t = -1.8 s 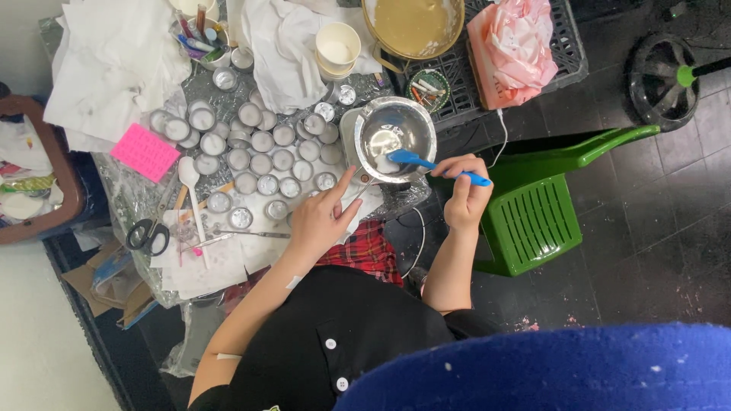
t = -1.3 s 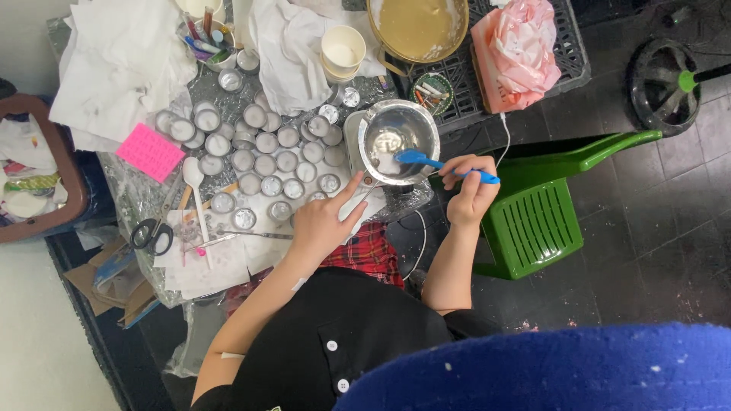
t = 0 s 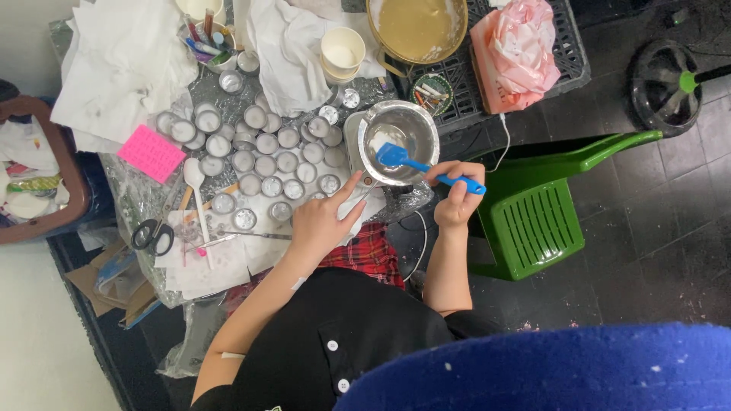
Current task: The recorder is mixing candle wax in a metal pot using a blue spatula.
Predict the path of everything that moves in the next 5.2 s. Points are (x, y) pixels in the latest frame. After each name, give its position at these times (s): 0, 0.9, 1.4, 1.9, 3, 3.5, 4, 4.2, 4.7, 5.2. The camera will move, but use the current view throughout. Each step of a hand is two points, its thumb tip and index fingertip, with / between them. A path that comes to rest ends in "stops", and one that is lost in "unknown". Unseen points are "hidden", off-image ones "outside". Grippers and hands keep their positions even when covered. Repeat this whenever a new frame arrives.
blue silicone spatula: (428, 170) (432, 167) (427, 165) (453, 171) (438, 167) (438, 172) (444, 171) (439, 168) (445, 171) (435, 173)
right hand: (461, 181)/(455, 173) (458, 176)/(451, 169) (458, 175)/(451, 168) (490, 180)/(480, 171) (493, 169)/(472, 165) (481, 191)/(467, 177) (482, 183)/(469, 170) (479, 179)/(465, 169) (482, 182)/(468, 171) (467, 181)/(457, 172)

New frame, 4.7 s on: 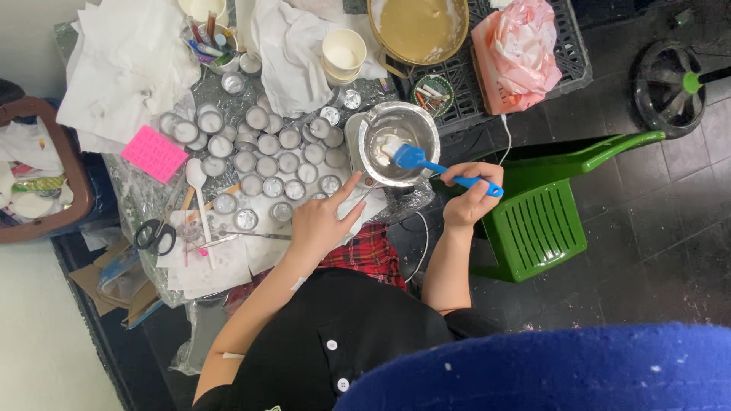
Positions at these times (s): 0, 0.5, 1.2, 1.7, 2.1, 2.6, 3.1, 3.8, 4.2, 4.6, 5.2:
blue silicone spatula: (445, 171) (436, 173) (448, 172) (439, 156) (455, 168) (435, 162) (434, 163) (439, 171) (443, 158) (439, 162) (448, 161)
right hand: (482, 183)/(468, 171) (467, 181)/(457, 172) (491, 179)/(477, 171) (477, 163)/(474, 154) (487, 175)/(487, 165) (470, 167)/(470, 156) (465, 170)/(468, 158) (476, 175)/(473, 165) (476, 169)/(477, 159) stops

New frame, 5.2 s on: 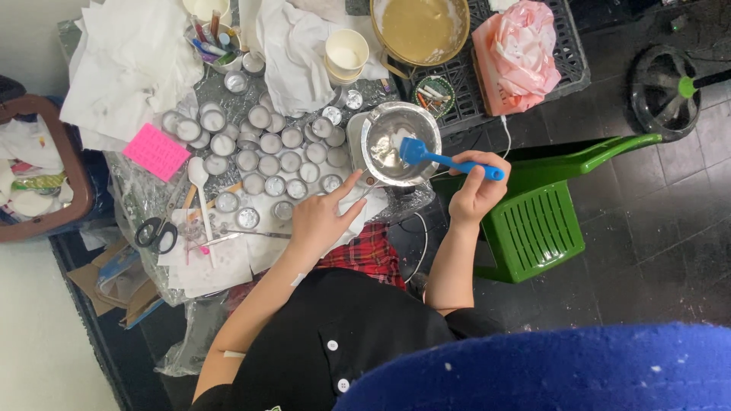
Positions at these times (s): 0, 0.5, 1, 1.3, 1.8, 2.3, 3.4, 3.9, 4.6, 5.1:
blue silicone spatula: (449, 161) (441, 165) (444, 164) (427, 157) (427, 162) (425, 159) (440, 159) (443, 161) (416, 153) (448, 160)
right hand: (476, 166)/(477, 155) (470, 161)/(468, 153) (472, 158)/(470, 153) (457, 159)/(455, 151) (462, 161)/(456, 154) (459, 157)/(454, 150) (473, 152)/(467, 149) (468, 152)/(471, 150) (438, 149)/(435, 143) (469, 140)/(471, 142)

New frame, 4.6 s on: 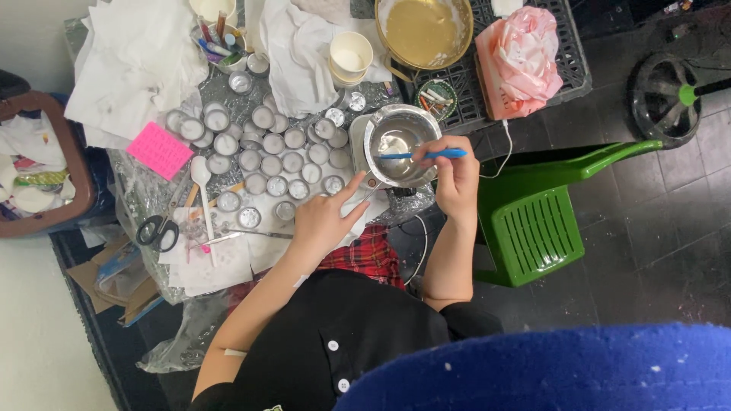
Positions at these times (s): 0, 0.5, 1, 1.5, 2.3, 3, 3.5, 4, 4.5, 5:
blue silicone spatula: (420, 155) (451, 162) (453, 158) (450, 169) (446, 171) (449, 170) (437, 161) (446, 168) (437, 161) (443, 169)
right hand: (442, 151)/(439, 145) (472, 143)/(474, 145) (477, 146)/(475, 147) (475, 153)/(472, 154) (474, 158)/(469, 161) (477, 155)/(471, 159) (469, 154)/(465, 154) stops

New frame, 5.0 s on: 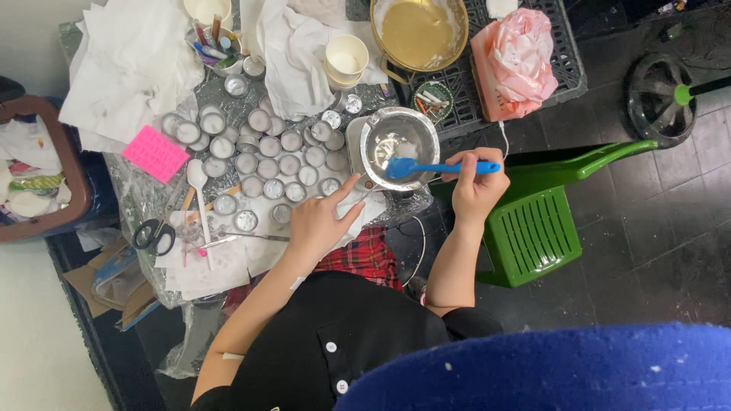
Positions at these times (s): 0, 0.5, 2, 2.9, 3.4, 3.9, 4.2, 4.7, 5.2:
blue silicone spatula: (441, 168) (431, 155) (438, 171) (443, 167) (432, 156) (430, 165) (430, 165) (444, 170) (440, 157)

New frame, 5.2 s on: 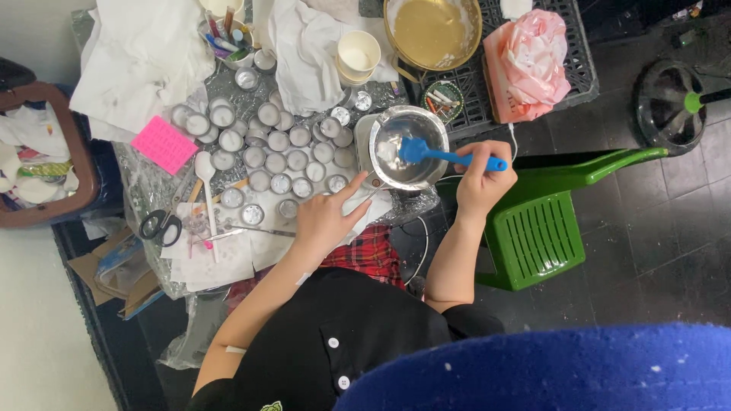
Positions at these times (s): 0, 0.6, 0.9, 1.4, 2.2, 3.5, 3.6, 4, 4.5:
blue silicone spatula: (450, 156) (452, 162) (449, 157) (453, 155) (453, 157) (440, 179) (428, 172) (439, 169) (430, 164)
left hand: (369, 204)/(366, 173) (369, 203)/(365, 172) (378, 215)/(361, 168) (416, 226)/(434, 195) (434, 233)/(410, 178) (370, 209)/(361, 185) (371, 209)/(363, 191) (368, 202)/(361, 169) (369, 207)/(368, 175)
right hand: (484, 143)/(474, 151) (484, 144)/(473, 153) (481, 143)/(473, 150) (486, 146)/(479, 152) (488, 147)/(481, 153) (459, 165)/(454, 176) (445, 161)/(446, 171) (462, 160)/(456, 170) (454, 159)/(451, 167)

